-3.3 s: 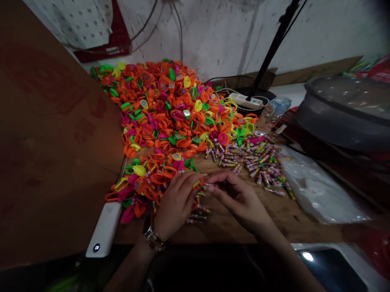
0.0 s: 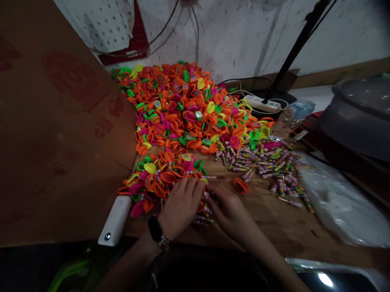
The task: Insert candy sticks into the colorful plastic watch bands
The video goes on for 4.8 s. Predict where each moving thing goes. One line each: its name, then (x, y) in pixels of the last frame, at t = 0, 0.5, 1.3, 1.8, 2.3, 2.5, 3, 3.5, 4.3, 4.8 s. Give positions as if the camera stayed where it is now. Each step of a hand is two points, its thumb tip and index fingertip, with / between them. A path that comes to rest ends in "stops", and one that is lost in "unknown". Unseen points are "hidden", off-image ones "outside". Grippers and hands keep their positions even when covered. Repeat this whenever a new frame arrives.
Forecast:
orange plastic watch band: (240, 186) (240, 186) (238, 189) (232, 191) (224, 199) (218, 198) hidden hidden hidden hidden
orange plastic watch band: hidden hidden hidden hidden hidden hidden (212, 145) (217, 152) (231, 169) (228, 176)
wrapped candy stick: hidden (248, 173) (247, 171) (249, 196) (236, 207) hidden hidden hidden hidden hidden
left hand: (198, 194)/(204, 183) (171, 169)/(180, 157) (245, 194)/(240, 185) (237, 199)/(240, 194) (224, 207)/(232, 208) (218, 208)/(226, 208) (186, 159)/(188, 150) unknown
right hand: (207, 195)/(201, 192) (250, 182)/(245, 172) (251, 175)/(249, 174) (255, 196)/(249, 196) (238, 206)/(229, 208) (229, 205)/(222, 212) (250, 176)/(242, 170) (248, 172)/(246, 171) (249, 183)/(243, 180) (242, 180)/(240, 177)

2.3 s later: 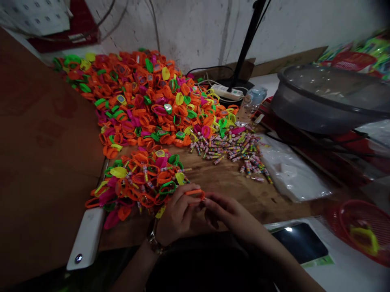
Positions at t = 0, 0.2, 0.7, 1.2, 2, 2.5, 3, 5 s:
orange plastic watch band: hidden hidden (180, 141) (184, 147) (194, 164) (192, 172) (186, 183) hidden
wrapped candy stick: hidden hidden hidden hidden (208, 172) (202, 171) (193, 189) hidden
left hand: (195, 202)/(202, 201) (189, 203)/(197, 202) (155, 160)/(157, 149) unknown
right hand: (205, 198)/(199, 201) (197, 199)/(194, 206) (220, 164)/(214, 160) (219, 162)/(217, 160) (213, 174)/(209, 171) (205, 173)/(205, 169) (191, 190)/(186, 190) (234, 162)/(227, 158)

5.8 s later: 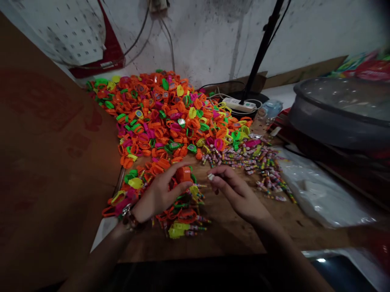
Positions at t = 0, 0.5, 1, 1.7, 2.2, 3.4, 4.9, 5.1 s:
orange plastic watch band: (183, 174) (190, 188) (194, 206) hidden hidden hidden hidden hidden
orange plastic watch band: hidden hidden hidden (182, 153) (188, 159) (195, 191) hidden hidden
wrapped candy stick: (211, 177) (198, 190) hidden hidden hidden hidden hidden hidden
left hand: (192, 182)/(190, 165) (190, 195)/(193, 178) (189, 213)/(193, 201) (182, 156)/(177, 156) (192, 161)/(187, 153) (197, 198)/(199, 180) (170, 141)/(168, 140) (163, 145)/(164, 146)
right hand: (214, 178)/(208, 175) (197, 192)/(198, 189) (193, 212)/(188, 213) (263, 187)/(253, 181) unknown

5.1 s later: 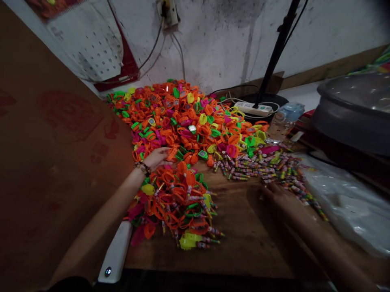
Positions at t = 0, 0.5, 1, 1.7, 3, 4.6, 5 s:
orange plastic watch band: (172, 153) (224, 228) (226, 225) (229, 220) hidden hidden hidden
wrapped candy stick: (264, 187) (227, 185) (254, 197) (240, 221) (188, 221) hidden hidden
wrapped candy stick: hidden hidden hidden hidden hidden (245, 189) (259, 192)
left hand: (174, 152)/(176, 152) (214, 198)/(218, 187) (249, 248)/(238, 221) (236, 229)/(227, 210) (179, 218)/(184, 205) unknown
right hand: (272, 196)/(261, 193) (231, 191)/(231, 181) (256, 199)/(254, 196) (245, 227)/(236, 218) (218, 211)/(214, 197) (244, 191)/(242, 183) (258, 196)/(254, 187)

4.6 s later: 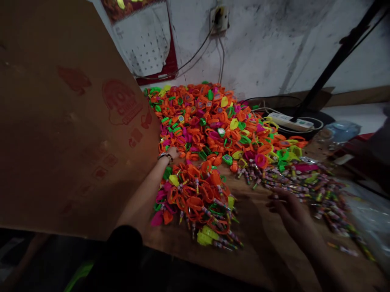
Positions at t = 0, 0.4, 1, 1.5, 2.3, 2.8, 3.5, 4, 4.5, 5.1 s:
orange plastic watch band: hidden hidden (228, 182) (232, 186) (226, 192) hidden hidden hidden hidden hidden
orange plastic watch band: hidden hidden hidden hidden hidden hidden (202, 154) (236, 185) (238, 192) (237, 209)
wrapped candy stick: (275, 197) (292, 203) (248, 188) (242, 193) hidden hidden hidden hidden hidden hidden
wrapped candy stick: hidden hidden hidden hidden hidden hidden hidden (263, 194) (253, 194) (239, 216)
right hand: (273, 198)/(271, 191) (291, 206)/(286, 197) (247, 189)/(243, 184) (242, 195)/(236, 187) (226, 201)/(219, 197) unknown

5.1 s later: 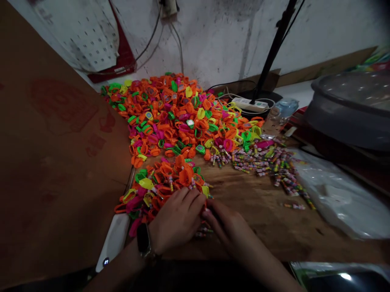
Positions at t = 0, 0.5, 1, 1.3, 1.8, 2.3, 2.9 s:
orange plastic watch band: hidden hidden (190, 152) (191, 149) (197, 171) (198, 173) (205, 185)
wrapped candy stick: (206, 211) (186, 189) hidden hidden hidden hidden hidden
wrapped candy stick: hidden hidden hidden (223, 158) (213, 167) (207, 176) hidden
left hand: (197, 210)/(205, 200) (177, 185)/(186, 173) (193, 144)/(189, 145) (197, 151)/(190, 140) (208, 176)/(209, 163) (200, 179)/(204, 168) (201, 190)/(205, 186)
right hand: (206, 213)/(198, 210) (213, 187)/(207, 181) (218, 168)/(214, 167) (220, 164)/(218, 158) (216, 173)/(207, 158) (207, 179)/(208, 175) (207, 189)/(202, 191)

